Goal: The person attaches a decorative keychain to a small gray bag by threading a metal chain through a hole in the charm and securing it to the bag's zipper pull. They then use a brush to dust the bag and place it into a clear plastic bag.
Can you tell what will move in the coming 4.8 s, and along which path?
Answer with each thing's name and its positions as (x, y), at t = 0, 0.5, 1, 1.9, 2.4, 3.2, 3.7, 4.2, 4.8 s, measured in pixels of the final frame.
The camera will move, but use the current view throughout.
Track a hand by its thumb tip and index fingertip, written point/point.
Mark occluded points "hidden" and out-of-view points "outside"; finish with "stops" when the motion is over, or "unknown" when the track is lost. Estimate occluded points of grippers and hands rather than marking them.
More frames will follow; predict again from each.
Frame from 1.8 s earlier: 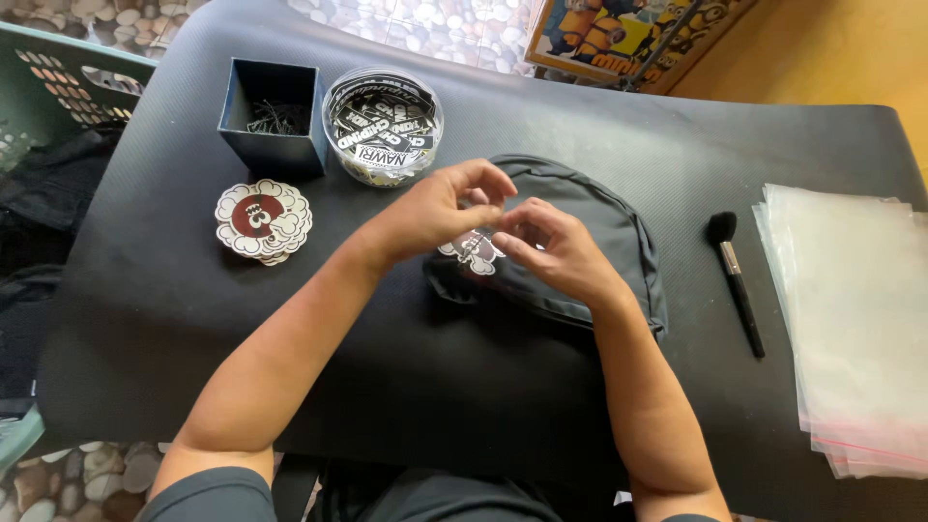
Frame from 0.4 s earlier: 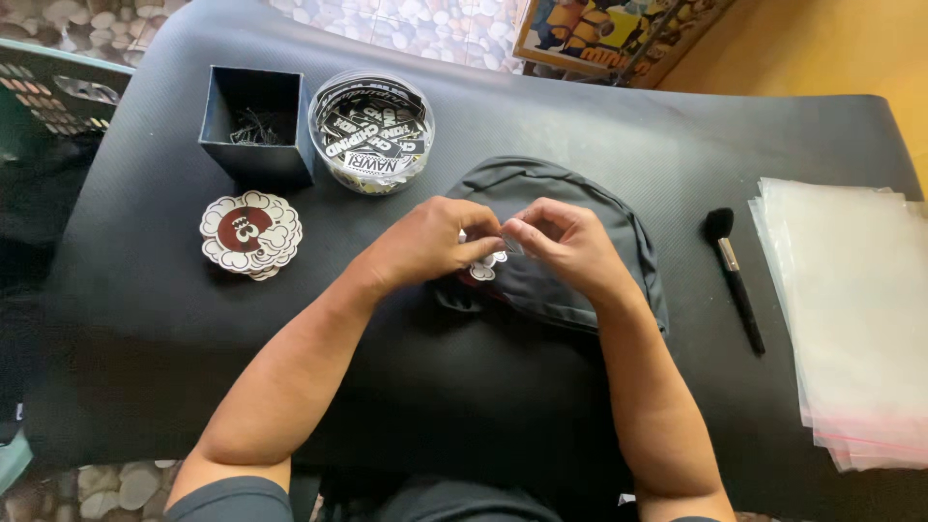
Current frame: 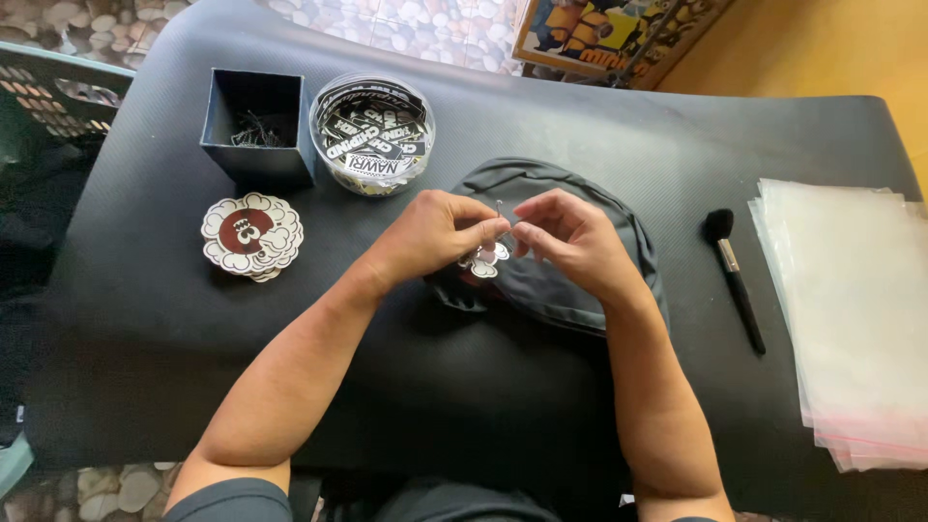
small metal chain fastener: (505, 216) (510, 204) (513, 199) (519, 218) (520, 218) (526, 208) (516, 211) (518, 209) (513, 222)
left hand: (502, 231)/(510, 234) (510, 222)/(511, 219) (509, 216)/(513, 216) (512, 222)/(514, 218) (516, 224)/(515, 214) (507, 217)/(506, 213) stops
right hand: (517, 233)/(513, 213) (518, 227)/(518, 209) (525, 221)/(524, 191) (521, 226)/(523, 180) (526, 221)/(525, 206) (555, 194)/(541, 184) (519, 221)/(512, 204) (535, 203)/(528, 199) (527, 241)/(519, 245)

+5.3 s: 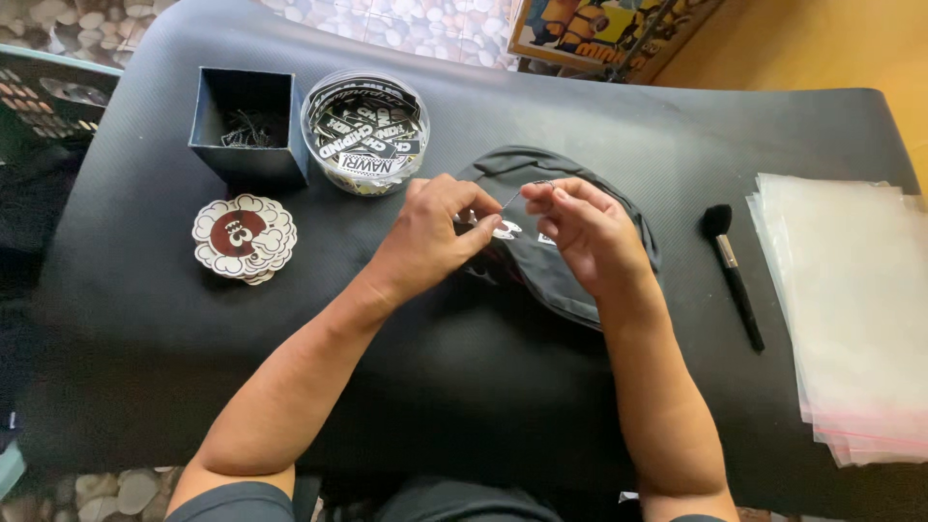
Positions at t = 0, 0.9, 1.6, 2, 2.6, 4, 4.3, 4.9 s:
skull-and-crossbones charm tag: (496, 229) (496, 235) (499, 238) (503, 245) (503, 239) (506, 251) stops
small metal chain fastener: (512, 197) (497, 202) (509, 209) (512, 217) (510, 213) (506, 216) stops
right hand: (558, 194)/(545, 192) (510, 226)/(515, 233) (518, 212)/(518, 206) (509, 217)/(510, 207) (518, 214)/(517, 205) (511, 220)/(529, 206) (515, 221)/(526, 211) (506, 228)/(509, 216)

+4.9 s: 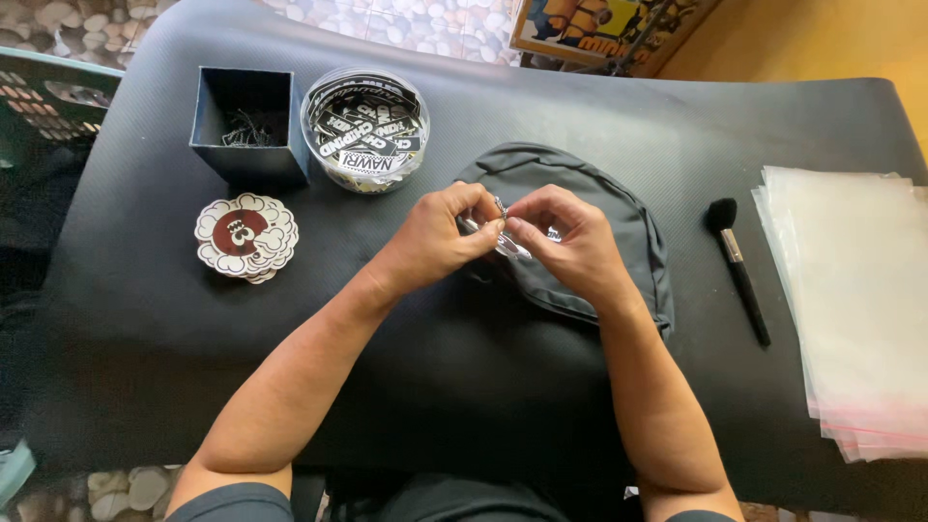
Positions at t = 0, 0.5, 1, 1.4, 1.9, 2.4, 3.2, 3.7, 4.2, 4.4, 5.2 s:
small metal chain fastener: (500, 209) (507, 210) (509, 202) (504, 200) (503, 202) (510, 203) (502, 207) (496, 207) (496, 209) (500, 211) (515, 224)
left hand: (506, 231)/(495, 227) (503, 232)/(506, 228) (509, 221)/(510, 221) (509, 213)/(503, 209) (512, 218)/(511, 182) (504, 210)/(507, 201) (493, 210)/(496, 213) (490, 208)/(496, 212) (493, 209)/(498, 210) (502, 221)/(504, 220) (510, 221)/(506, 229)
right hand: (506, 225)/(509, 213) (511, 231)/(513, 221) (517, 207)/(514, 205) (515, 206)/(509, 211) (513, 208)/(509, 212) (516, 208)/(510, 212) (508, 211)/(503, 211) (502, 209)/(499, 207) (498, 217)/(501, 212) (498, 219)/(506, 215) (515, 226)/(524, 220)

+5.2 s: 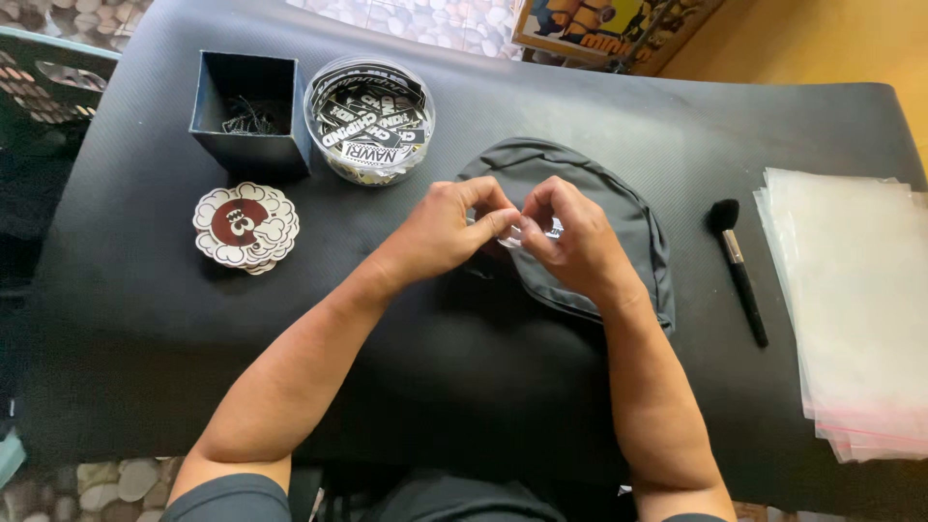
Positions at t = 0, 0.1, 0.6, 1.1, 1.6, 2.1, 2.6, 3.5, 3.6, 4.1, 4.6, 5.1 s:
small metal chain fastener: (521, 219) (523, 219) (527, 209) (534, 206) (536, 206) (546, 197) (551, 195) (532, 196) (533, 196) (538, 194) (530, 197) (523, 201)
left hand: (516, 216)/(512, 224) (519, 224)/(510, 229) (523, 202)/(521, 220) (531, 197)/(523, 216) (533, 196)/(526, 212) (537, 197)/(524, 204) (543, 190)/(527, 196) (523, 186)/(518, 199) (526, 187)/(523, 200) (536, 185)/(533, 195) (527, 190)/(523, 194) (517, 217)/(522, 202)
right hand: (520, 221)/(529, 215) (523, 225)/(532, 217) (528, 219)/(534, 213) (536, 214)/(540, 208) (537, 212)/(540, 204) (543, 213)/(551, 208) (549, 203)/(572, 196) (532, 200)/(545, 185) (534, 200)/(546, 185) (539, 200)/(553, 201) (531, 199)/(542, 187) (531, 200)/(544, 187)

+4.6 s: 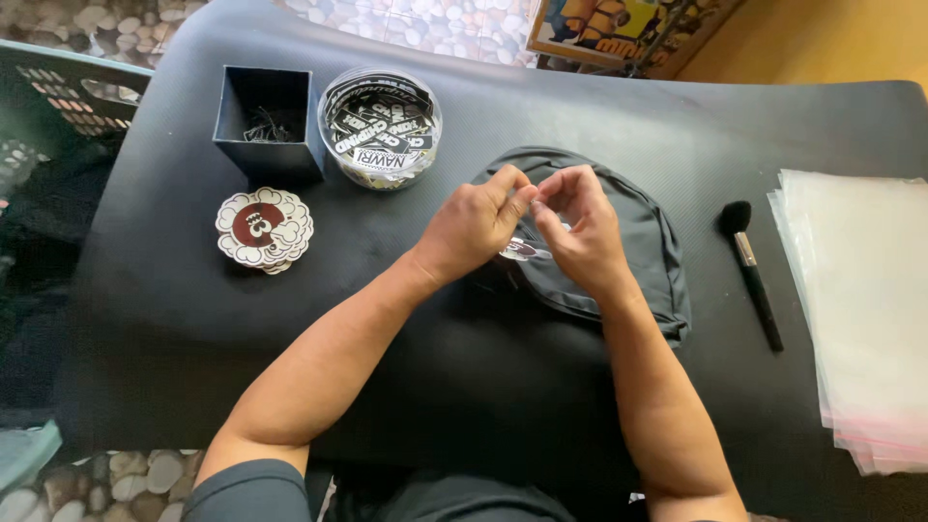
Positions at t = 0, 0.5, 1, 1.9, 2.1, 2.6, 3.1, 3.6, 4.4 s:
skull-and-crossbones charm tag: (519, 249) (520, 245) (520, 239) (524, 226) (520, 229) (519, 238) (518, 240) (519, 238) (529, 209)
small metal chain fastener: (534, 200) (523, 205) (524, 200) (536, 197) (535, 194) (531, 199) (530, 199) (531, 205) (493, 240)
left hand: (531, 193)/(528, 198) (521, 220)/(527, 206) (528, 213)/(525, 207) (527, 206)/(537, 199) (527, 206)/(532, 199) (525, 215)/(531, 207) (526, 219)/(526, 208) (528, 216)/(527, 208) (515, 197)/(508, 189)
right hand: (536, 203)/(546, 191) (537, 204)/(549, 191) (534, 202)/(550, 189) (542, 201)/(551, 186) (544, 203)/(542, 186) (533, 209)/(535, 196) (535, 207)/(537, 188) (526, 223)/(523, 201) (546, 200)/(543, 183)

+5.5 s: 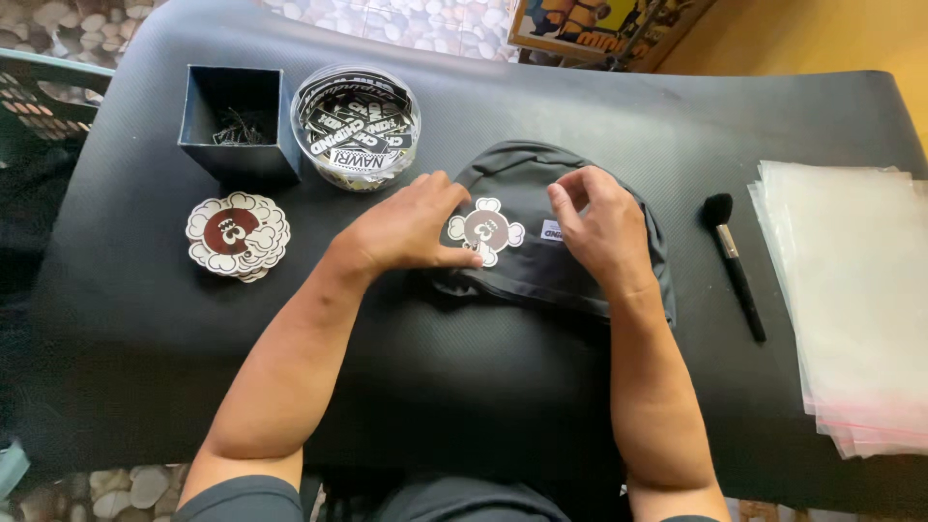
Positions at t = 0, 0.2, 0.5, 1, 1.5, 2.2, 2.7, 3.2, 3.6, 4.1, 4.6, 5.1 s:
black makeup brush: (732, 261) (732, 261) (731, 261) (729, 261) (624, 230) (642, 218) (613, 295) (691, 281) (669, 276) (575, 202) (596, 220) (720, 281)
left hand: (479, 267)/(463, 206) (478, 274)/(463, 208) (485, 246)/(463, 200) (480, 222)/(461, 190) (470, 213)/(461, 181) (473, 207)/(466, 186) (477, 209)/(465, 185) (474, 209)/(465, 185) (466, 206)/(455, 172) (457, 201)/(456, 176) stops
right hand: (551, 189)/(558, 190) (573, 173)/(578, 174) (666, 191)/(676, 193) (732, 281)/(742, 278) (650, 273)/(669, 238) (658, 242)/(657, 230) (651, 333)/(647, 304) (728, 332)/(723, 310) (705, 317)/(699, 302) (588, 233)/(585, 216) (618, 250)/(612, 236) (751, 313)/(745, 299)

